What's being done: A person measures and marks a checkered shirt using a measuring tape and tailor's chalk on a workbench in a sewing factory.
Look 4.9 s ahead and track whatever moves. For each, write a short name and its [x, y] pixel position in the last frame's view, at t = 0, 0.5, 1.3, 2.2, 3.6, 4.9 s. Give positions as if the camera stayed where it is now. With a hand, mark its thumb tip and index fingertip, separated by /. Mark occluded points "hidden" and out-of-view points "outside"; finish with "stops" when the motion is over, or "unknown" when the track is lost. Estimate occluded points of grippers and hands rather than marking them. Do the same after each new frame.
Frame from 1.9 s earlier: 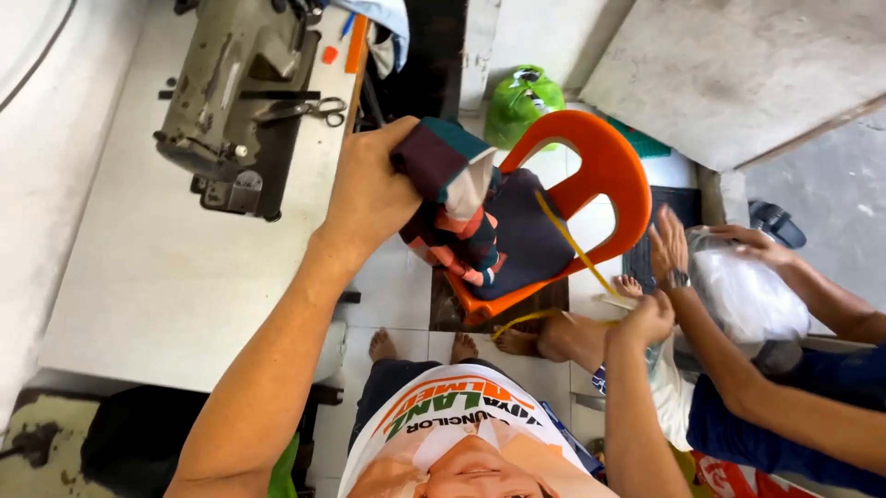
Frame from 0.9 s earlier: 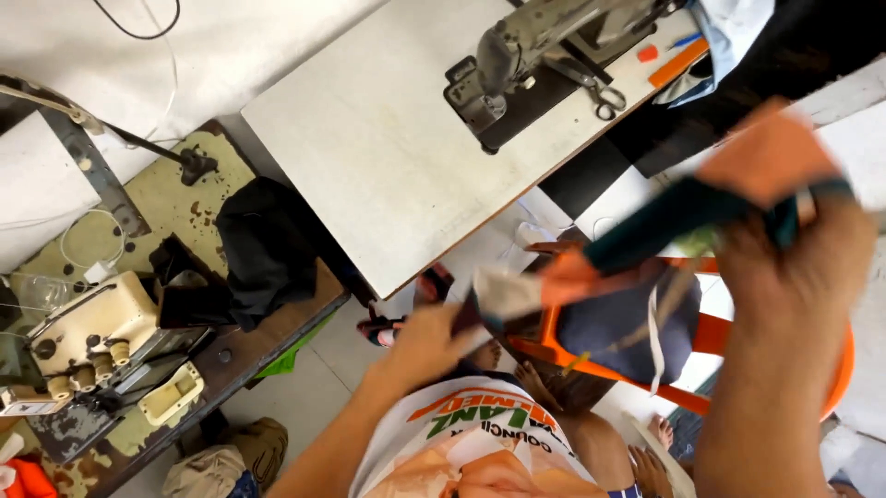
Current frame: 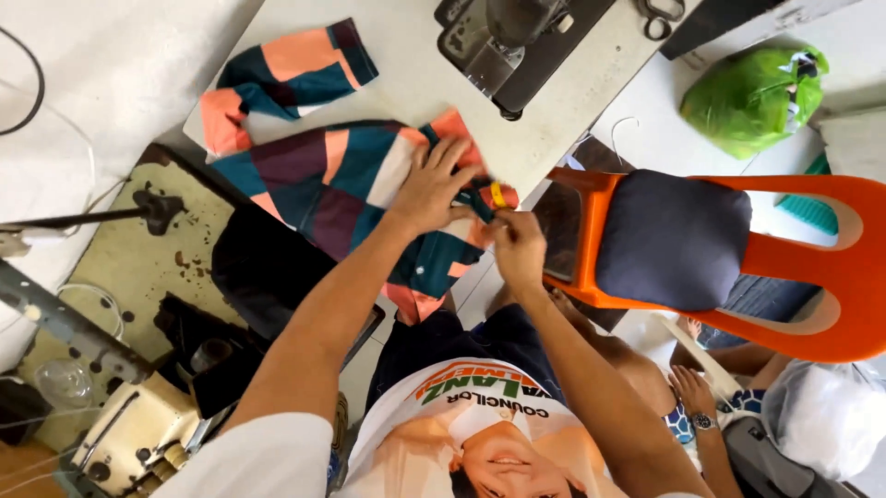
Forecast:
orange and teal checkered shirt: [353, 187] [373, 220] [415, 178] [418, 170] [405, 126] [392, 135]
yellow measuring tape: [497, 198] [538, 179] [615, 144] [561, 172] hidden [547, 242]
left hand: [473, 220]/[479, 169] [281, 215]/[250, 190] [450, 127]/[436, 90] outside/[495, 6] [329, 63]/[299, 38] [457, 228]/[431, 201]
right hand: [499, 225]/[497, 212] [495, 275]/[491, 252] [536, 165]/[543, 133] [495, 184]/[501, 158] [519, 116]/[521, 99] [568, 216]/[573, 198]

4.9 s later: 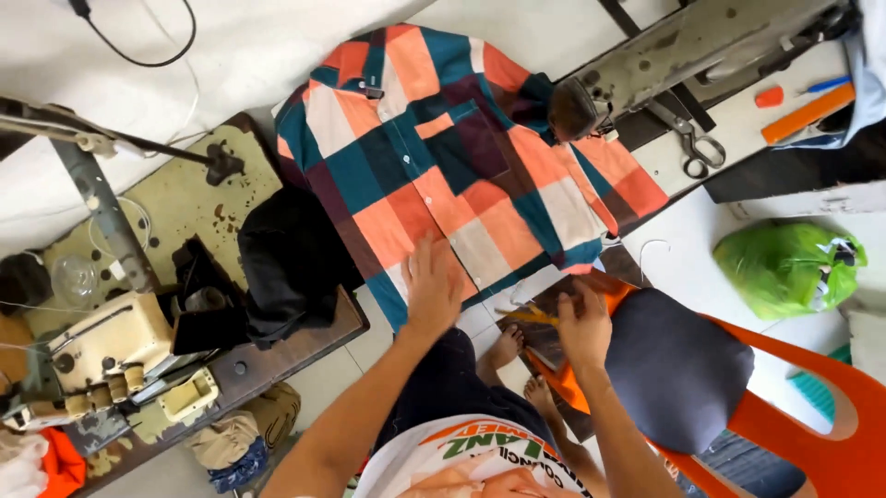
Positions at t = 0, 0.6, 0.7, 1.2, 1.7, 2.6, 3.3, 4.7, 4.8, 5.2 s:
orange and teal checkered shirt: [436, 173] [452, 176] [457, 168] [442, 138] [442, 138] [442, 138] [434, 137] [426, 123] [429, 122] [441, 129]
yellow measuring tape: [537, 315] [613, 223] [617, 217] [557, 298] [550, 320] [468, 206] [472, 204] [395, 121] [399, 132] [392, 108]
left hand: [460, 271]/[446, 239] [456, 108]/[446, 76] [453, 98]/[444, 69] [509, 294]/[508, 308] [546, 339]/[550, 346] [457, 180]/[463, 173] [358, 75]/[353, 45] [353, 57]/[364, 55] [371, 66]/[365, 54] [361, 76]/[363, 60]
right hand: [564, 298]/[575, 284] [605, 151]/[624, 149] [615, 152]/[631, 143] [638, 285]/[619, 272] [603, 319]/[584, 306] [467, 224]/[461, 235] [467, 215]/[464, 232] [376, 88]/[369, 105] [377, 87]/[368, 104] [389, 113]/[388, 125]

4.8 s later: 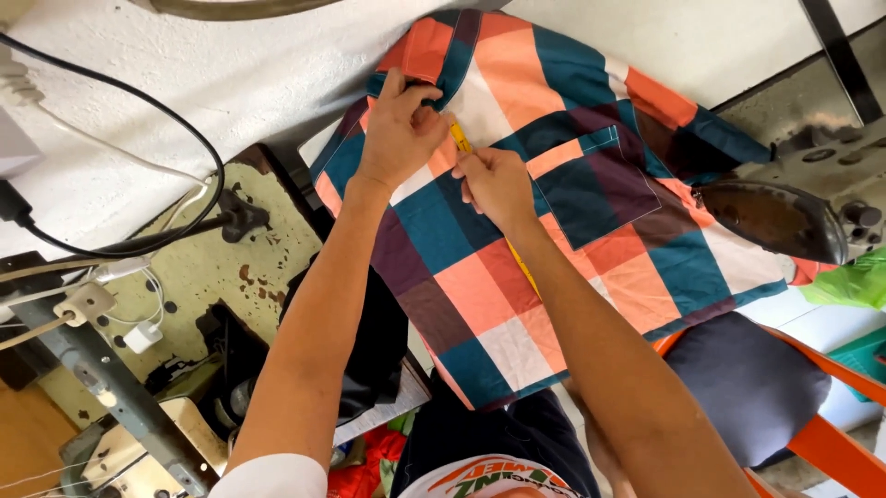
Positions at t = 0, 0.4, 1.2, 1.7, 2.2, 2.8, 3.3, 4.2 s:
orange and teal checkered shirt: [537, 205] [543, 199] [552, 242] stops
yellow measuring tape: [498, 224] [479, 175] [520, 240] [531, 258] [533, 266] [524, 252] [521, 248] [783, 481]
left hand: [451, 118]/[442, 99] [426, 115]/[434, 98] [440, 103]/[429, 100] [445, 114]/[439, 103] [450, 121]/[435, 113] [435, 109]/[426, 98] [432, 110]/[426, 98] [748, 485]/[723, 490]
right hand: [465, 157]/[454, 183] [482, 193]/[482, 213] [598, 371]/[590, 390] [600, 378]/[599, 401] [600, 383]/[593, 405] [599, 377]/[591, 400] [601, 381]/[594, 399] outside/[819, 490]

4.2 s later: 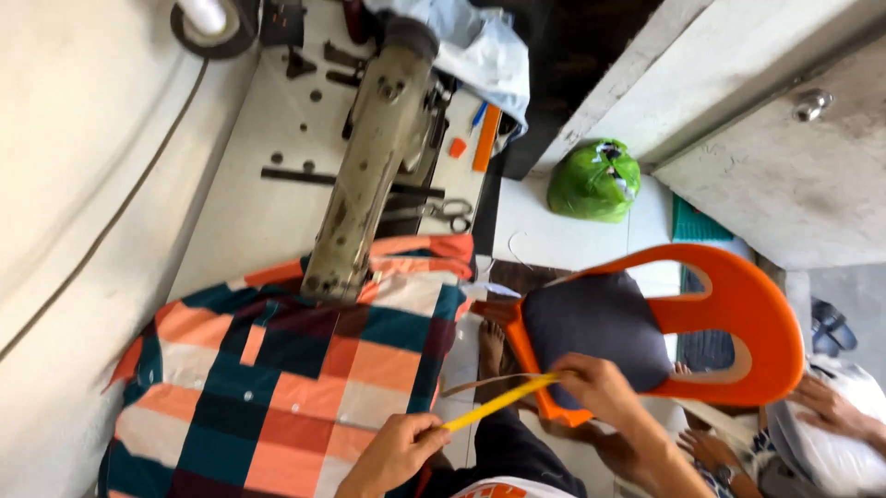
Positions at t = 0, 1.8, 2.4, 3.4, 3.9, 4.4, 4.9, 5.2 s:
yellow measuring tape: [498, 401] [518, 393] [538, 412] [475, 408] outside outside [456, 495] [455, 429]
navy, white and light blue shirt: [478, 48] [344, 421] [308, 443] [358, 473] outside outside outside [300, 459]
left hand: [451, 432]/[442, 450] outside outside [291, 495]/[277, 472] outside outside [105, 412]/[100, 469] [230, 399]/[199, 392]
right hand: [562, 376]/[552, 378] [505, 356]/[540, 295] [536, 392]/[529, 389] [454, 432]/[449, 396] outside [500, 474]/outside [432, 483]/outside [437, 428]/[442, 437]

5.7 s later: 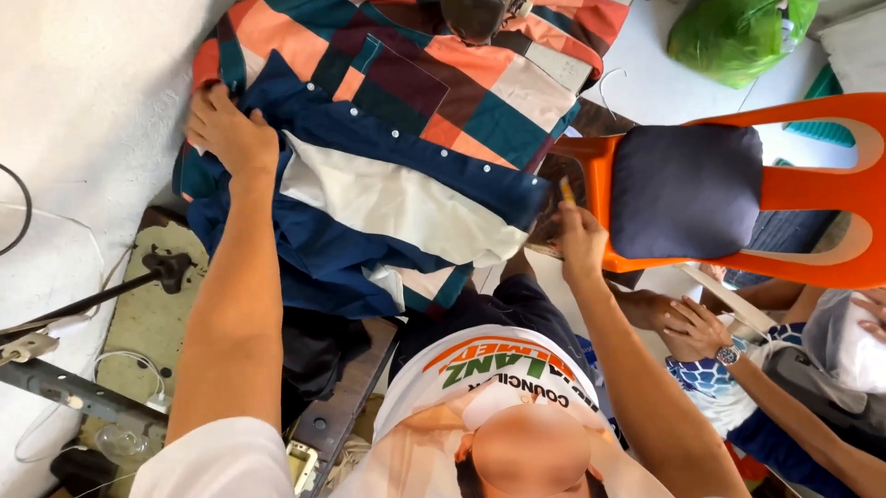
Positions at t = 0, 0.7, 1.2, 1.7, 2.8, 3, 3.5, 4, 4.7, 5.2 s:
yellow measuring tape: [568, 194] [390, 149] [380, 132] [336, 111] [339, 118] [359, 134] [416, 132] [422, 133] [425, 132] [483, 148]
navy, white and light blue shirt: [381, 208] [354, 212] [362, 203] [361, 200] [357, 206] [365, 210] [369, 210] [369, 210] [369, 210] [398, 224]
left hand: [252, 109]/[224, 94] [337, 107]/[338, 113] [301, 88]/[307, 80] [291, 97]/[297, 95] [299, 96]/[299, 90] [290, 94]/[278, 86] [284, 84]/[280, 95] [289, 86]/[276, 96] [290, 83]/[286, 91] [445, 177]/[445, 187]
right hand: [567, 205]/[562, 209] [442, 175]/[435, 185] [420, 162]/[417, 168] [368, 126]/[362, 135] [374, 140]/[371, 149] [433, 182]/[428, 178] [553, 179]/[543, 171] [540, 161]/[536, 174] [558, 155]/[546, 177] [512, 285]/[527, 208]

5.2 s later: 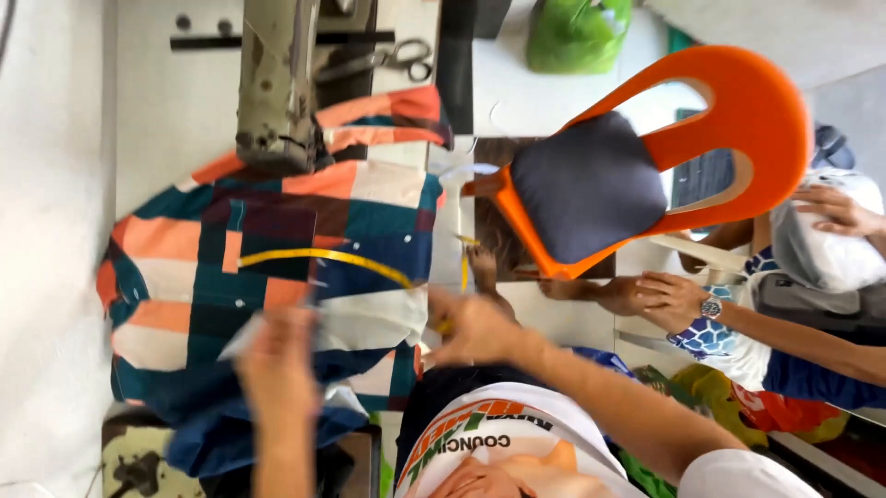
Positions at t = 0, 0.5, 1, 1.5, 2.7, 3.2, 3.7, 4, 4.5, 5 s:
orange and teal checkered shirt: [249, 284] [249, 284] [249, 284] [249, 284] [289, 281] [279, 274] [279, 274] [265, 277] stops
yellow measuring tape: [346, 259] [519, 257] [717, 254] [599, 272] [321, 277] [332, 346] [248, 298] [238, 302] [238, 298] [250, 297]
navy, white and light blue shirt: [318, 346] [510, 239] [604, 173] [597, 159] stops
left hand: [302, 310]/[313, 314] [482, 247]/[466, 184] [657, 166]/[658, 165] [603, 226]/[618, 230] [277, 310]/[268, 314] [322, 345]/[323, 344] [155, 294]/[162, 312] [140, 307]/[139, 310] [150, 299]/[145, 300] [176, 284]/[166, 284]
right hand: [422, 365]/[414, 286] [555, 242]/[589, 197] [790, 284]/[776, 287] [613, 271]/[608, 263] [382, 243]/[359, 218] [339, 351]/[339, 357] [314, 308]/[328, 323] [318, 313]/[327, 326] stops

